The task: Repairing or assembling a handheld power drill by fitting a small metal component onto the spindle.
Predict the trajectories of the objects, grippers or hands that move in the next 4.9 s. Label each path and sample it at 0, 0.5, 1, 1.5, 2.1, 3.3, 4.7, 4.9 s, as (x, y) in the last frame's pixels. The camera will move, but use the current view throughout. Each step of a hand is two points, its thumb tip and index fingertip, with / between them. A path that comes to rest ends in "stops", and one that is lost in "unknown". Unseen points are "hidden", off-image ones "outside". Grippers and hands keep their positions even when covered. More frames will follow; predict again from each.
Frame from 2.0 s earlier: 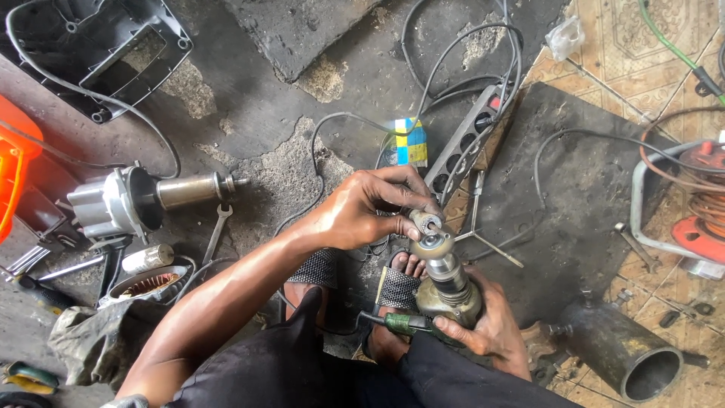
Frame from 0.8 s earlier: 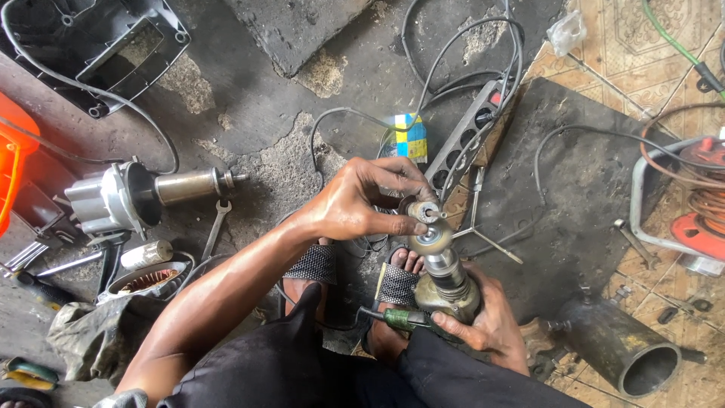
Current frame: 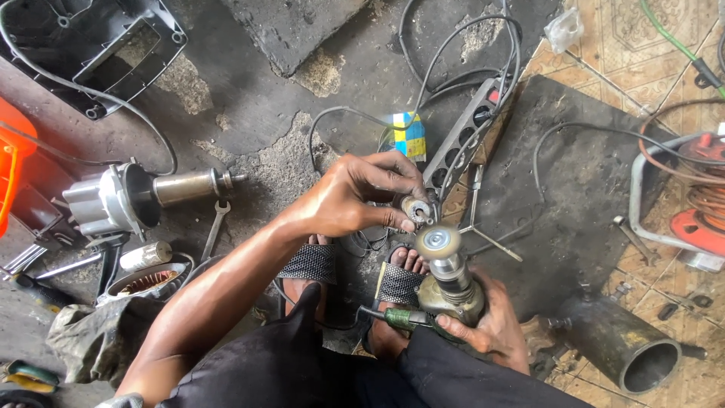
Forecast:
small metal part with shaft: (417, 210) (423, 226) (421, 224) (421, 213) (425, 215) (423, 224) (429, 215) (429, 215)
left hand: (408, 230)/(425, 198) (412, 245)/(433, 214) (411, 241)/(431, 214) (408, 222)/(434, 205) (415, 227)/(437, 205) (409, 232)/(435, 218) (418, 229)/(438, 206) (418, 230)/(438, 207)

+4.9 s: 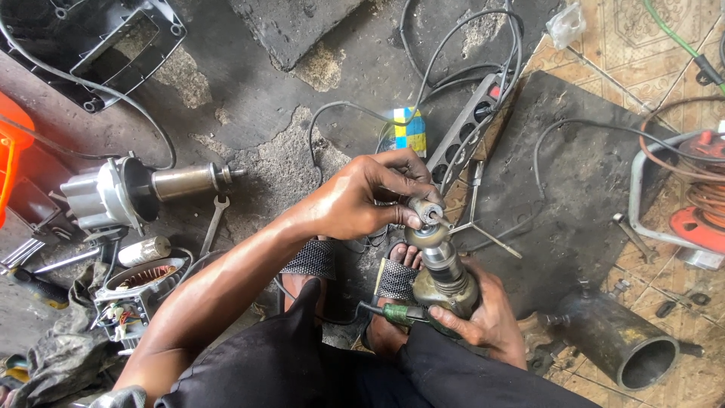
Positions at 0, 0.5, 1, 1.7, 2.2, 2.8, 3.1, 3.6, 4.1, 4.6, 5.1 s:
green power drill with wire brush wheel: (445, 286) (446, 286) (450, 283) (453, 281) (450, 284) (447, 283) (446, 283) (448, 282) (451, 268) (450, 258) (450, 254)
small metal part with shaft: (428, 211) (426, 214) (424, 218) (414, 182) (421, 196) (426, 203) (427, 204) (426, 206) (425, 190) (427, 181) (422, 185)
left hand: (418, 226)/(437, 202) (415, 229)/(435, 206) (410, 227)/(436, 206) (412, 199)/(423, 179) (417, 212)/(429, 197) (421, 221)/(435, 202) (421, 222)/(436, 201) (421, 226)/(436, 205) (418, 209)/(436, 186) (426, 202)/(442, 172) (419, 203)/(436, 175)
right hand: (436, 316)/(439, 267) (435, 314)/(442, 267) (440, 313)/(443, 262) (444, 310)/(447, 262) (440, 313)/(444, 262) (439, 312)/(443, 266) (438, 313)/(442, 265) (440, 310)/(443, 262) (441, 298)/(445, 250) (436, 284)/(440, 245) (434, 278)/(440, 242)

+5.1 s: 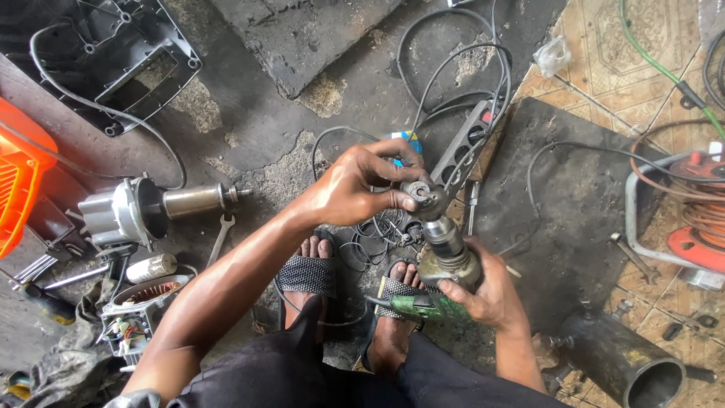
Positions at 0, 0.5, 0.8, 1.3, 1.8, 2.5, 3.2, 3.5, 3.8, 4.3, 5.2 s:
left hand: (416, 208)/(431, 183) (404, 206)/(409, 180) (415, 207)/(422, 184) (417, 206)/(427, 186) (416, 208)/(429, 188) (415, 212)/(427, 193) (417, 203)/(429, 190) (419, 200)/(435, 190) (424, 201)/(439, 191) (422, 202)/(437, 192) (413, 195)/(431, 168)
right hand: (433, 287)/(439, 252) (445, 294)/(446, 253) (432, 293)/(442, 258) (428, 295)/(438, 260) (427, 293)/(438, 258) (429, 287)/(440, 254) (434, 298)/(447, 263) stops

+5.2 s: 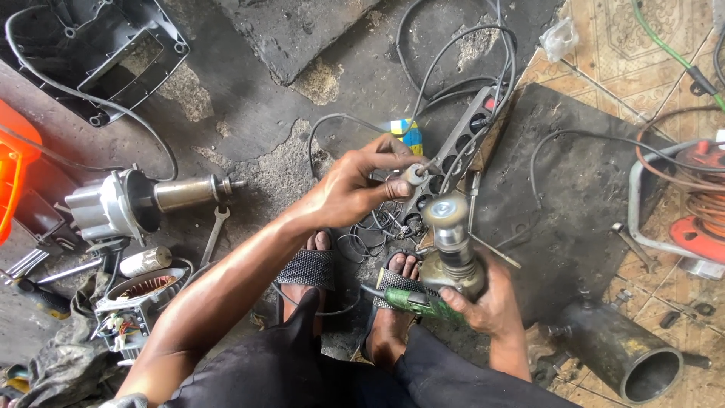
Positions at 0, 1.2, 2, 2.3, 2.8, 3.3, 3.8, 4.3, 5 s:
green power drill with wire brush wheel: (452, 270) (443, 270) (449, 258) (446, 252) (446, 248) (454, 245) (447, 248) stops
small metal part with shaft: (416, 175) (423, 192) (409, 168) (415, 163) (417, 166) (418, 176) (414, 151) (414, 162) (412, 160)
left hand: (413, 189)/(432, 162) (413, 207)/(434, 182) (409, 176)/(429, 155) (411, 171)/(429, 153) (414, 170)/(434, 155) (415, 180)/(433, 163) (411, 160)/(424, 143) (415, 174)/(429, 152) (411, 165)/(429, 150)
right hand: (432, 292)/(448, 256) (428, 293)/(441, 258) (427, 276)/(443, 246) (426, 271)/(441, 238) (427, 267)/(438, 234) (428, 262)/(442, 231) (426, 272)/(442, 237) stops

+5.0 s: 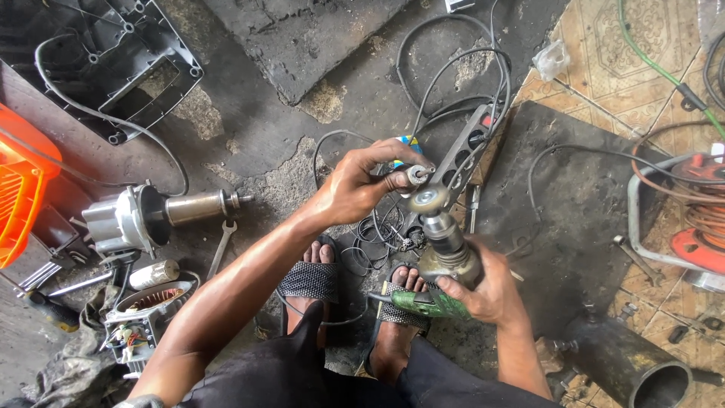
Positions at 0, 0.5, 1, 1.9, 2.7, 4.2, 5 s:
green power drill with wire brush wheel: (449, 262) (450, 261) (457, 266) (467, 271) (446, 282) (436, 278) (435, 279)
small metal part with shaft: (416, 175) (420, 181) (418, 181) (407, 161) (388, 175) (418, 196) (417, 196)
left hand: (414, 179)/(431, 166) (416, 183)/(432, 173) (414, 186)/(431, 174) (387, 167)/(405, 155) (383, 138)/(391, 149) (422, 177)/(443, 179) (425, 177)/(443, 179)
right hand: (429, 283)/(442, 249) (435, 281)/(445, 250) (442, 284)/(450, 254) (461, 293)/(466, 252) (438, 302)/(443, 264) (430, 299)/(434, 264) (430, 300)/(434, 264)

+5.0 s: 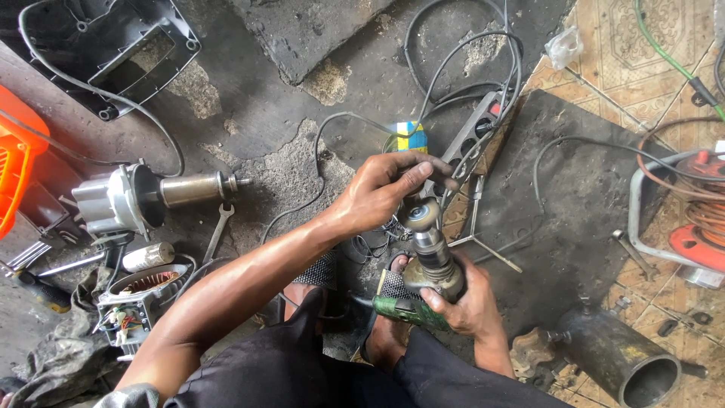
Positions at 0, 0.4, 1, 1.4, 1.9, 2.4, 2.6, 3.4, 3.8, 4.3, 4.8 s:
small metal part with shaft: (420, 189) (419, 188) (418, 189) (417, 191) (418, 191) (415, 189) (407, 191) (387, 164) (385, 168) (359, 144) (356, 146)
left hand: (430, 170)/(448, 172) (427, 167)/(447, 172) (427, 167)/(444, 169) (432, 175)/(448, 173) (430, 179)/(446, 178) (424, 164)/(439, 161) (424, 159)/(436, 155) (385, 119)/(404, 134) (390, 133)/(397, 137) (373, 122)/(363, 117) (360, 134)/(362, 115)

